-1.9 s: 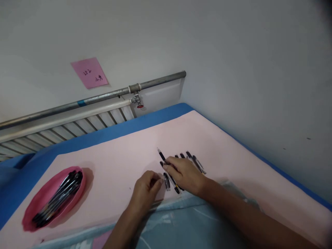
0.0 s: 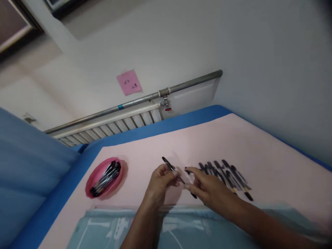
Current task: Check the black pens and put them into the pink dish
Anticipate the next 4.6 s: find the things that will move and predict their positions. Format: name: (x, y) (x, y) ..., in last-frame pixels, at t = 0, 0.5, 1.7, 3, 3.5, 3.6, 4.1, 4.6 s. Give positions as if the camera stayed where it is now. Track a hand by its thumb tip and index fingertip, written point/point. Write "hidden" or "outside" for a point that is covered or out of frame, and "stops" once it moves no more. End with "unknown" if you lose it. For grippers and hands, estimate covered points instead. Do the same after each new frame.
black gel pen: (190, 175) (190, 175) (191, 176) (198, 168) (192, 178) stops
thin black ink refill: hidden hidden (207, 186) (175, 164) (168, 157) (166, 157) (167, 156) (173, 159)
right hand: (187, 184)/(182, 172) (186, 188)/(182, 184) (199, 171)/(196, 170) (202, 175)/(196, 171) (198, 185)/(198, 187) (197, 185)/(198, 187) (198, 186)/(199, 189) (198, 185)/(196, 186)

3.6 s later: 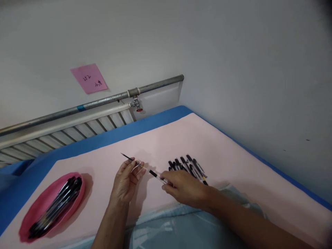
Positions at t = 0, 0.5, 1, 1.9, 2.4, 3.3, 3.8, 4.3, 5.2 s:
black gel pen: (161, 179) (161, 180) (162, 179) (169, 165) (162, 175) (160, 180) stops
thin black ink refill: (134, 162) (135, 161) (141, 163) hidden hidden hidden hidden hidden hidden
left hand: (137, 162)/(134, 159) (138, 162)/(135, 160) (145, 165)/(145, 164) (170, 183)/(173, 183) (148, 166)/(147, 164) (147, 165)/(147, 164) (149, 165)/(150, 166) (149, 164)/(152, 164) (150, 165)/(152, 167)
right hand: (166, 185)/(167, 187) (167, 186)/(168, 188) (166, 185)/(165, 186) (169, 169)/(165, 165) (165, 180)/(161, 179) (163, 186)/(163, 186) (161, 187)/(161, 186) stops

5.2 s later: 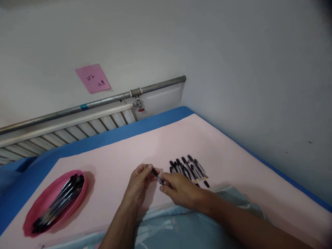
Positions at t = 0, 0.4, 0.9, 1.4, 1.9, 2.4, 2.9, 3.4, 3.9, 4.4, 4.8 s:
black gel pen: (161, 181) (160, 179) (51, 187) hidden hidden hidden hidden hidden hidden hidden hidden
small metal pen tip: (150, 166) (150, 166) (57, 171) hidden hidden hidden hidden hidden hidden hidden hidden
black gel pen: hidden hidden hidden (183, 182) (183, 182) (183, 182) (168, 173) (190, 159) (193, 157) (188, 159) (172, 178)
clear and black pen cap: hidden hidden hidden (177, 177) (172, 174) (158, 171) (157, 175) (155, 179) (154, 182) stops
thin black ink refill: hidden hidden hidden hidden hidden (189, 174) (189, 174) (189, 174) (179, 174) (168, 166) (141, 161)
left hand: (152, 164)/(154, 167) (159, 171)/(160, 170) (65, 180)/(65, 183) unknown
right hand: (162, 186)/(162, 186) (162, 186)/(159, 185) (158, 192)/(156, 192) (155, 227)/(152, 226) (160, 247)/(160, 241) (160, 239)/(162, 233) (169, 195)/(168, 197) (182, 161)/(180, 159) (186, 158)/(184, 158) (183, 162)/(183, 163) (171, 181)/(169, 181)

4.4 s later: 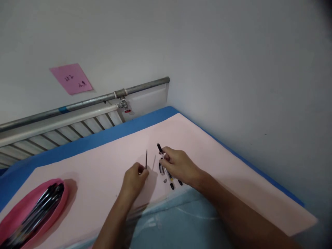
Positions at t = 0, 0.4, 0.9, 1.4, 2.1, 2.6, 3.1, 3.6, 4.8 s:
black gel pen: (164, 156) (149, 175) (149, 178) (149, 178) (157, 164) (162, 160) (159, 161) (149, 176) (146, 182)
thin black ink refill: (146, 165) (117, 162) (119, 162) (119, 161) (144, 144) hidden hidden hidden hidden
small metal pen tip: hidden hidden hidden hidden hidden hidden hidden (130, 167) (138, 172)
left hand: (148, 170)/(146, 174) (127, 163)/(127, 160) (131, 163)/(130, 160) (131, 163)/(131, 161) (146, 172)/(149, 170) (168, 181)/(171, 182) (159, 181)/(161, 180) (131, 167)/(130, 165) (138, 170)/(139, 168)
right hand: (164, 160)/(164, 161) (152, 179)/(151, 180) (152, 182)/(145, 176) (153, 182)/(149, 179) (156, 164)/(158, 168) (159, 162)/(164, 165) (158, 163)/(162, 166) (151, 179)/(150, 180) (150, 186)/(146, 186)

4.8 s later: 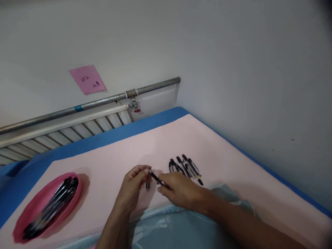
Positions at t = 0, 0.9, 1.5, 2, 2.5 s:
clear and black pen cap: (148, 185) (148, 185) (148, 185) (144, 175) (144, 169)
left hand: (150, 170)/(151, 168) (150, 169)/(152, 169) (151, 170)/(150, 173) (149, 175)/(147, 177) (143, 165)/(144, 164)
right hand: (162, 187)/(157, 187) (160, 187)/(155, 185) (160, 186)/(154, 182) (162, 183)/(164, 185) (160, 193)/(161, 193)

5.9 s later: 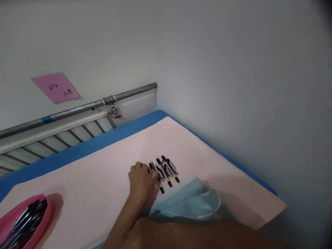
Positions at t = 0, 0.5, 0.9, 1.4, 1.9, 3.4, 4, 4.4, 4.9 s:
black gel pen: (157, 178) (139, 185) (122, 192) (116, 196) (113, 196) (112, 191) stops
thin black ink refill: (158, 174) (155, 173) (152, 171) (149, 170) (150, 159) (130, 168) stops

